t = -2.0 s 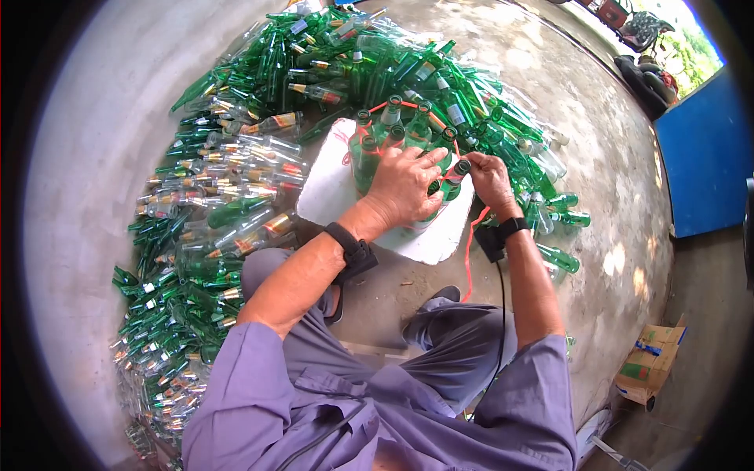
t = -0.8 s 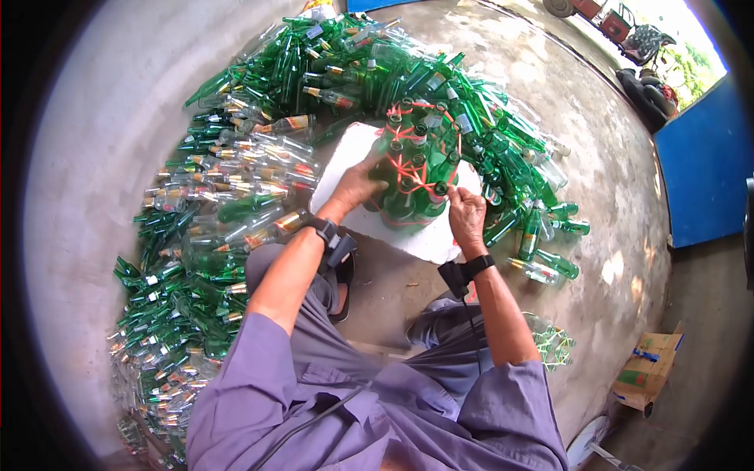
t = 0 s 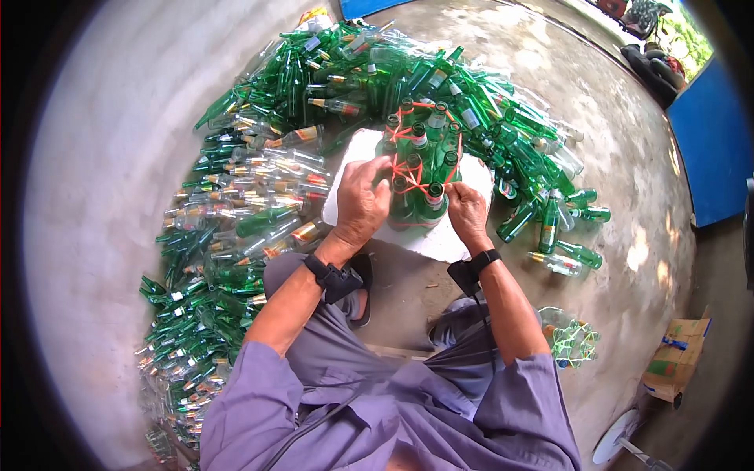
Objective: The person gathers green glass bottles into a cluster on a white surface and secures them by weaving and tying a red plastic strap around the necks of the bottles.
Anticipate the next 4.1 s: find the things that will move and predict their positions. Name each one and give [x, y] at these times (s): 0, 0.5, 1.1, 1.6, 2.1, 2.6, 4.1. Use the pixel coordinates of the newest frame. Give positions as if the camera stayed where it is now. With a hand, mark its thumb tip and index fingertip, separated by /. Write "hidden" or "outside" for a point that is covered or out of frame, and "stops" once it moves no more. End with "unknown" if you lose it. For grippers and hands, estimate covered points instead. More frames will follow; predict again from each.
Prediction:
red plastic strap: [417, 180] [447, 175] [444, 177] [428, 175] [428, 173] [431, 173] [455, 184]
left hand: [384, 185]/[387, 158] [428, 174]/[450, 156] [431, 173]/[450, 155] [408, 165]/[410, 164] [406, 151]/[413, 150] [404, 154]/[415, 153] [448, 191]/[447, 175]
right hand: [447, 185]/[449, 192] [442, 174]/[444, 195] [442, 179]/[448, 196] [446, 181]/[447, 187] [447, 182]/[444, 186] [447, 183]/[447, 191] [461, 186]/[466, 194]

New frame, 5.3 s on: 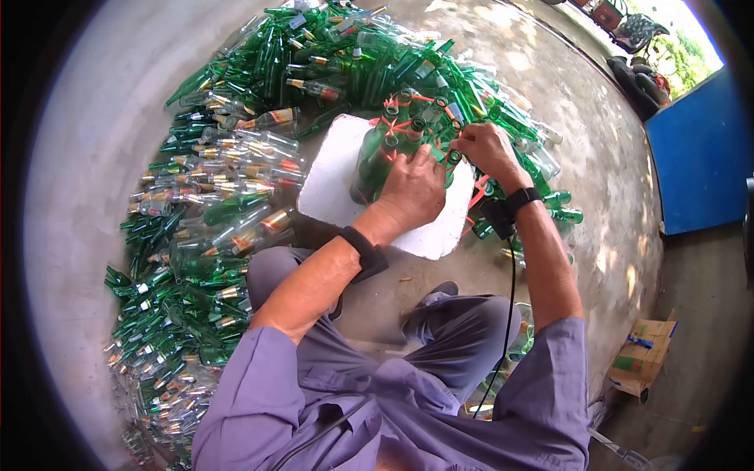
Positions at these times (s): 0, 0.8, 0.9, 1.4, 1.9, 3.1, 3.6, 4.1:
red plastic strap: [445, 141] [419, 167] [418, 167] [407, 172] [408, 175] [429, 172] [434, 169] [425, 166]
left hand: [440, 193]/[433, 174] [400, 211]/[378, 160] [406, 205]/[379, 156] [370, 176]/[368, 132] [345, 149]/[346, 135] [410, 166]/[433, 165] [410, 170]/[427, 171] [408, 151]/[416, 151]
right hand: [454, 142]/[466, 146] [459, 155]/[448, 160] [459, 156]/[449, 159] [440, 172]/[434, 184] [431, 181]/[432, 185] [423, 173]/[421, 190] [423, 171]/[425, 192] [427, 171]/[429, 189]

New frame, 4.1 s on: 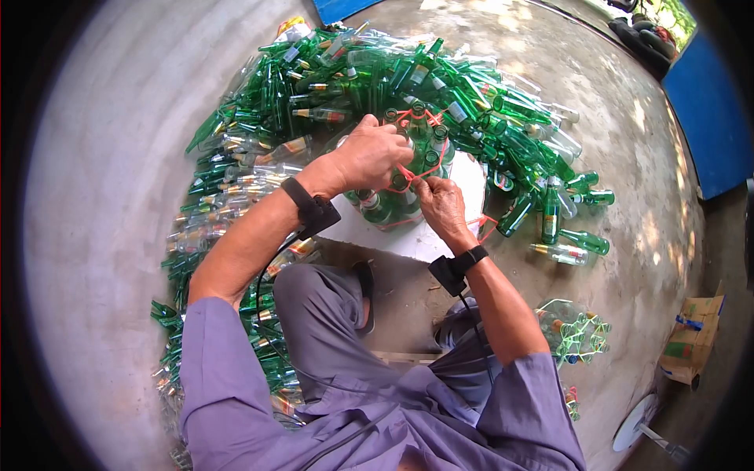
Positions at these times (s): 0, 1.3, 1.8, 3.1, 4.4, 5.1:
red plastic strap: [410, 175] [409, 166] [411, 167] [416, 180] [422, 183] [425, 181]
left hand: [388, 164]/[395, 163] [395, 121]/[397, 122] [404, 118]/[404, 117] [411, 198]/[412, 147] [402, 190]/[415, 149] [398, 188]/[415, 152]
right hand: [415, 180]/[423, 197] [419, 176]/[417, 185] [420, 180]/[414, 191] [422, 191]/[421, 206] [433, 203]/[434, 220] [438, 202]/[448, 218]

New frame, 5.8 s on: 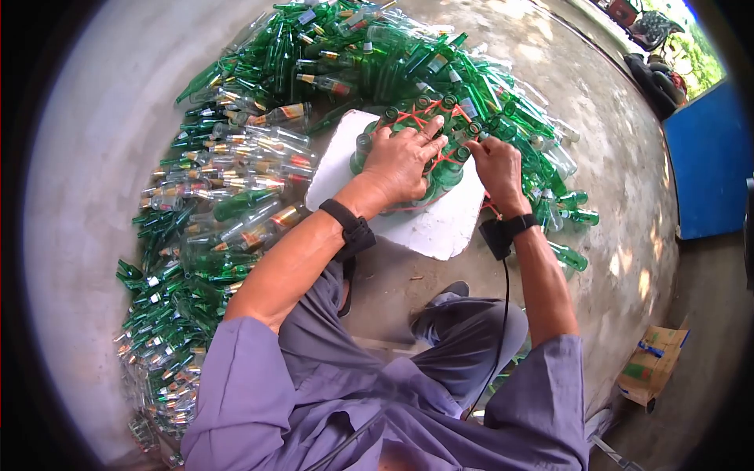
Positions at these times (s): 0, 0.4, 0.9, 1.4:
red plastic strap: [449, 153] [448, 154] [435, 153] [408, 159]
left hand: [420, 179]/[441, 139] [427, 180]/[444, 135] [398, 193]/[362, 159] [362, 151]/[357, 137]
right hand: [469, 142]/[483, 156] [471, 148]/[461, 157] [469, 150]/[460, 157] [437, 176]/[433, 193]

